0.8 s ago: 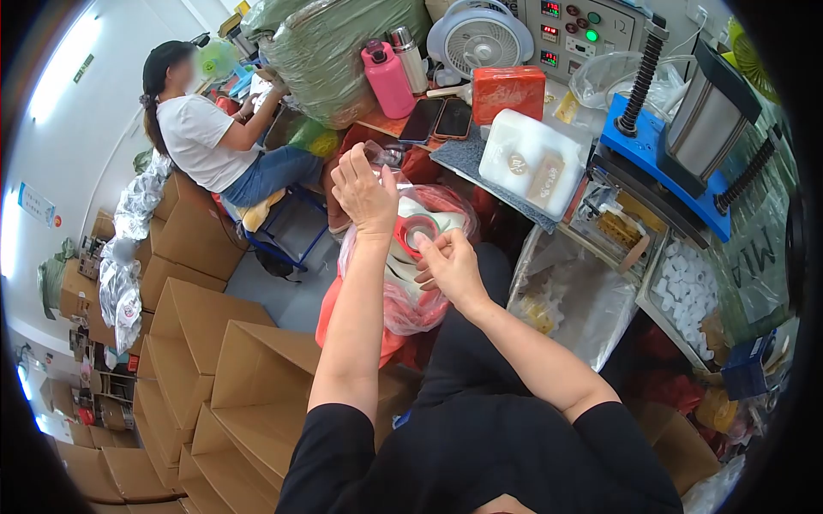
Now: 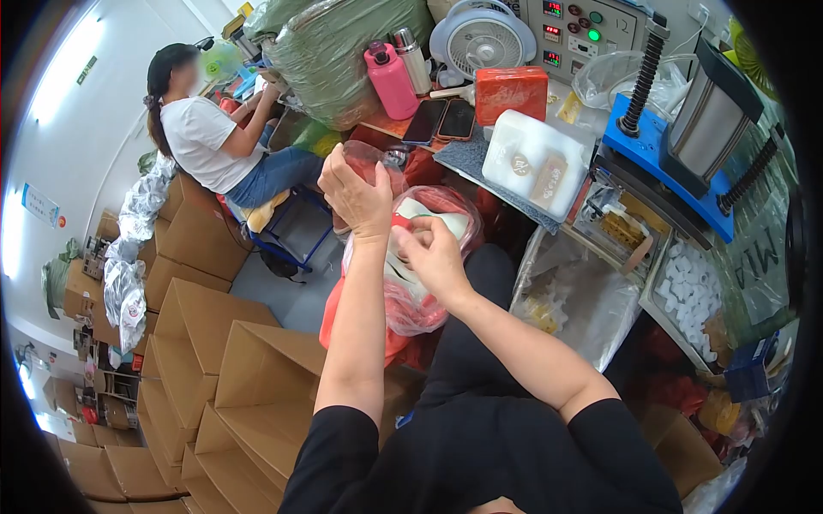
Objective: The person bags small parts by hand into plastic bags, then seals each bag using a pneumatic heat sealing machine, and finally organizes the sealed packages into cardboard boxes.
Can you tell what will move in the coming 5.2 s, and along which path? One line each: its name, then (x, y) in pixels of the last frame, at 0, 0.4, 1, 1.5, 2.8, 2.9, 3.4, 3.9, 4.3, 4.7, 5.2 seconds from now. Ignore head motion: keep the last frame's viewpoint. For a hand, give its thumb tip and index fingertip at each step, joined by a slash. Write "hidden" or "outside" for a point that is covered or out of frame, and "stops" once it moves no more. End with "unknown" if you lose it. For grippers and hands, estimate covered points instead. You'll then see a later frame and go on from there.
strip of clear tape: (383, 200) (423, 217) (460, 231) (463, 226) (476, 220) (476, 213) (475, 208) (481, 203) (482, 197) (483, 191) (485, 190)
left hand: (379, 165)/(339, 144) (382, 178)/(366, 168) (402, 198)/(403, 199) (405, 195)/(406, 193) (434, 178)/(433, 176) (431, 175)/(431, 174) (432, 169)/(433, 173) (438, 166)/(436, 166) (442, 163)/(437, 165) (453, 167)/(437, 159) (460, 168)/(438, 159)
right hand: (400, 233)/(412, 224) (476, 243)/(474, 237) (511, 244)/(523, 223) (510, 243)/(525, 213) (522, 236)/(529, 201) (522, 235)/(529, 199) (524, 235)/(530, 197) (525, 226)/(531, 194) (528, 214)/(531, 194) (526, 206)/(531, 192) (520, 206)/(530, 191)

